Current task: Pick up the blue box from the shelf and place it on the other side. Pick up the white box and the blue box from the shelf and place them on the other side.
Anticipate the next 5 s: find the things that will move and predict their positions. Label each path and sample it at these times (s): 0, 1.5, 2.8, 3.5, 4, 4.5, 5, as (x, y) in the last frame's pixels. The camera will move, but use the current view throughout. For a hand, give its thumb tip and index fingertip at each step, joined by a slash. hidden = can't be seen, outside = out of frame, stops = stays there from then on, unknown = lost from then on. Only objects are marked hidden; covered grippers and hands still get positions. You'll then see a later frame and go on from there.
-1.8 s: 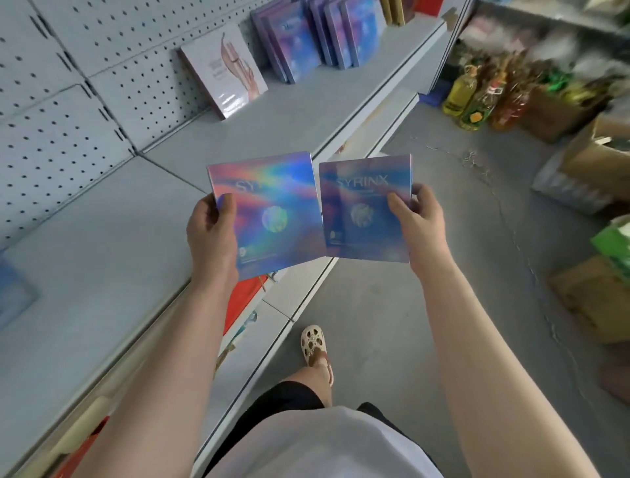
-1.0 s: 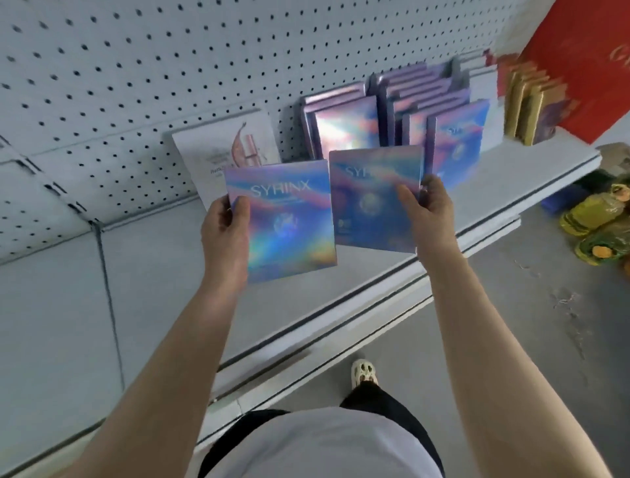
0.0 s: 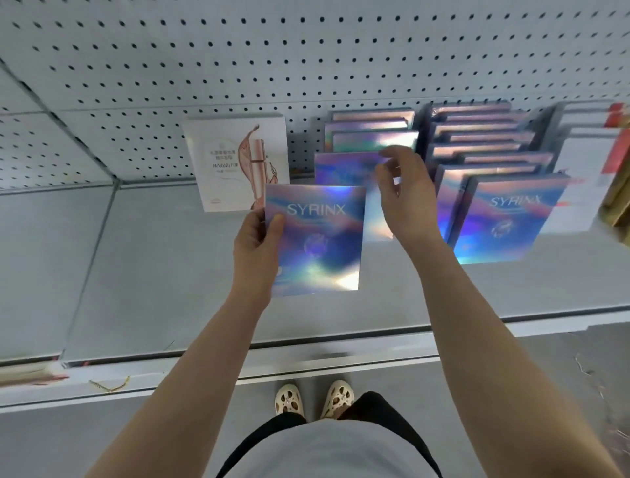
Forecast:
blue holographic SYRINX box: (354, 175) (335, 157) stops
blue holographic SYRINX box: (315, 239) (363, 202) hidden hidden hidden hidden hidden
left hand: (278, 219)/(280, 214) (299, 251)/(295, 231) outside outside outside outside outside
right hand: (381, 170)/(386, 154) (365, 205)/(363, 178) outside outside outside outside outside

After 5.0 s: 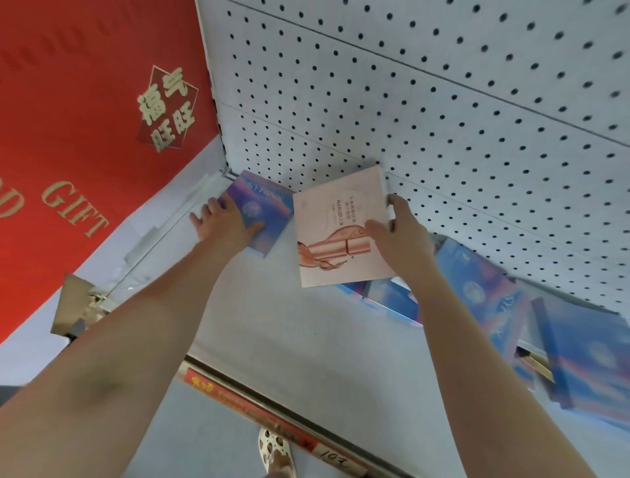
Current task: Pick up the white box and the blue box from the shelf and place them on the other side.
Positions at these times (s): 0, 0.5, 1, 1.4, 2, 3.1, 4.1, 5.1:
white box with pink serum bottle picture: (344, 228) (338, 241) (374, 268) (478, 356) outside outside outside outside
blue holographic SYRINX box: (258, 210) (268, 229) (262, 280) (344, 329) outside outside outside outside
left hand: (262, 220)/(220, 195) (260, 221)/(235, 216) (233, 271)/(231, 275) (300, 307)/(305, 311) outside outside outside outside
right hand: (372, 221)/(382, 200) (361, 270)/(373, 244) (422, 292)/(428, 283) (571, 396)/(562, 381) outside outside outside outside

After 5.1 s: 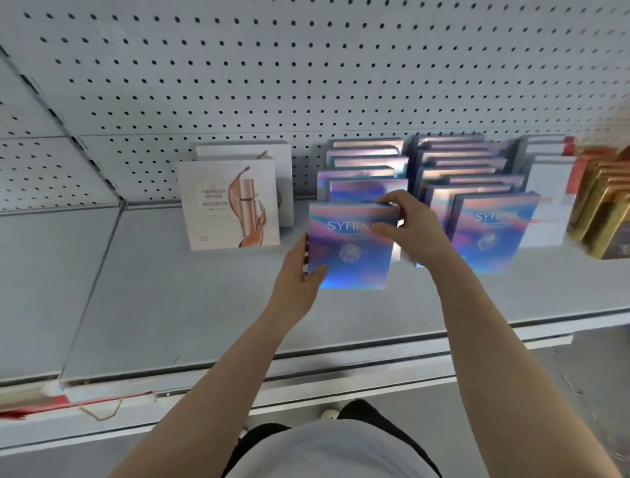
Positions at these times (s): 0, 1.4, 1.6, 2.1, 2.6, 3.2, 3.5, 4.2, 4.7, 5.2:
blue holographic SYRINX box: (351, 245) (349, 226) stops
left hand: (321, 270)/(312, 233) (77, 437)/(82, 411) outside outside outside outside outside outside outside outside
right hand: (372, 227)/(378, 206) (172, 344)/(170, 331) (36, 431)/(40, 411) outside outside outside outside outside outside outside

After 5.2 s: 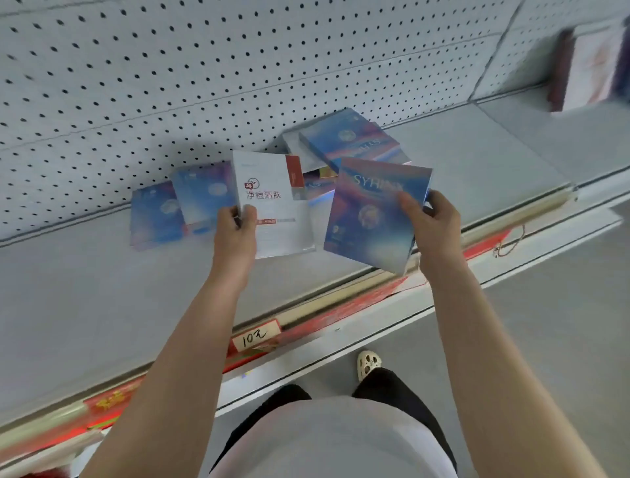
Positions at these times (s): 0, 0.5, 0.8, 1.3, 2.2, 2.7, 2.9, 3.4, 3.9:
blue holographic SYRINX box: (376, 214) (535, 246) outside outside outside outside outside stops
white box with red corner: (274, 204) (421, 202) (548, 188) outside outside outside outside outside outside
left hand: (248, 204)/(247, 211) (388, 199)/(391, 193) (511, 181)/(505, 182) outside/(629, 159) outside outside outside outside outside
right hand: (400, 194)/(402, 202) (574, 236)/(570, 238) outside outside outside outside outside outside outside

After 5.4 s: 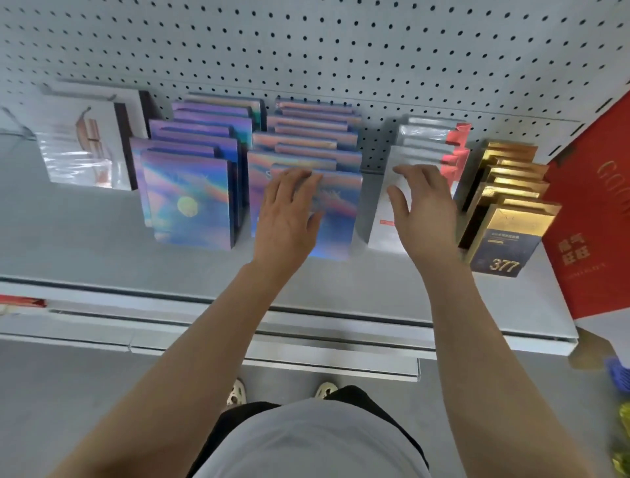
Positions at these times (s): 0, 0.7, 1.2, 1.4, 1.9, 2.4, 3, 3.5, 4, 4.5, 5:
left hand: (313, 213)/(313, 179) outside outside outside outside outside outside outside outside outside outside
right hand: (396, 188)/(398, 170) (51, 315)/(57, 301) outside outside outside outside outside outside outside outside outside

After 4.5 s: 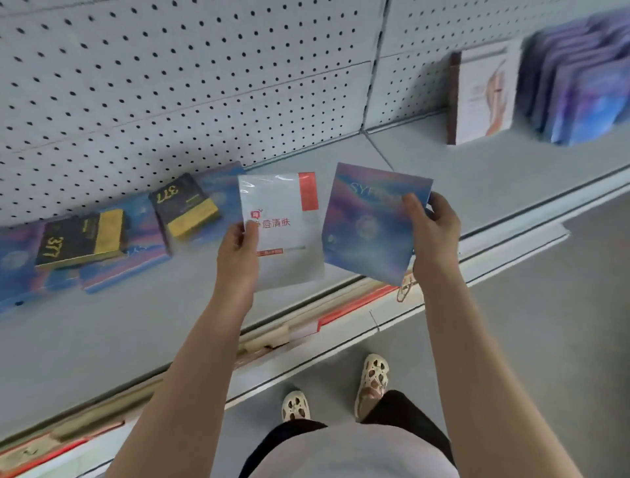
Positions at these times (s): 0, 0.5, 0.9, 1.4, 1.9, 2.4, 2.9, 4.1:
blue holographic SYRINX box: (374, 224) (544, 243) outside outside outside outside outside outside
white box with red corner: (282, 229) (464, 222) (616, 206) outside outside outside outside outside
left hand: (249, 219)/(258, 222) (432, 204)/(436, 214) (582, 188)/(578, 198) outside (602, 89)/(608, 92) (626, 131)/(628, 134) outside outside
right hand: (409, 199)/(407, 198) (602, 223)/(589, 222) outside outside outside outside outside outside

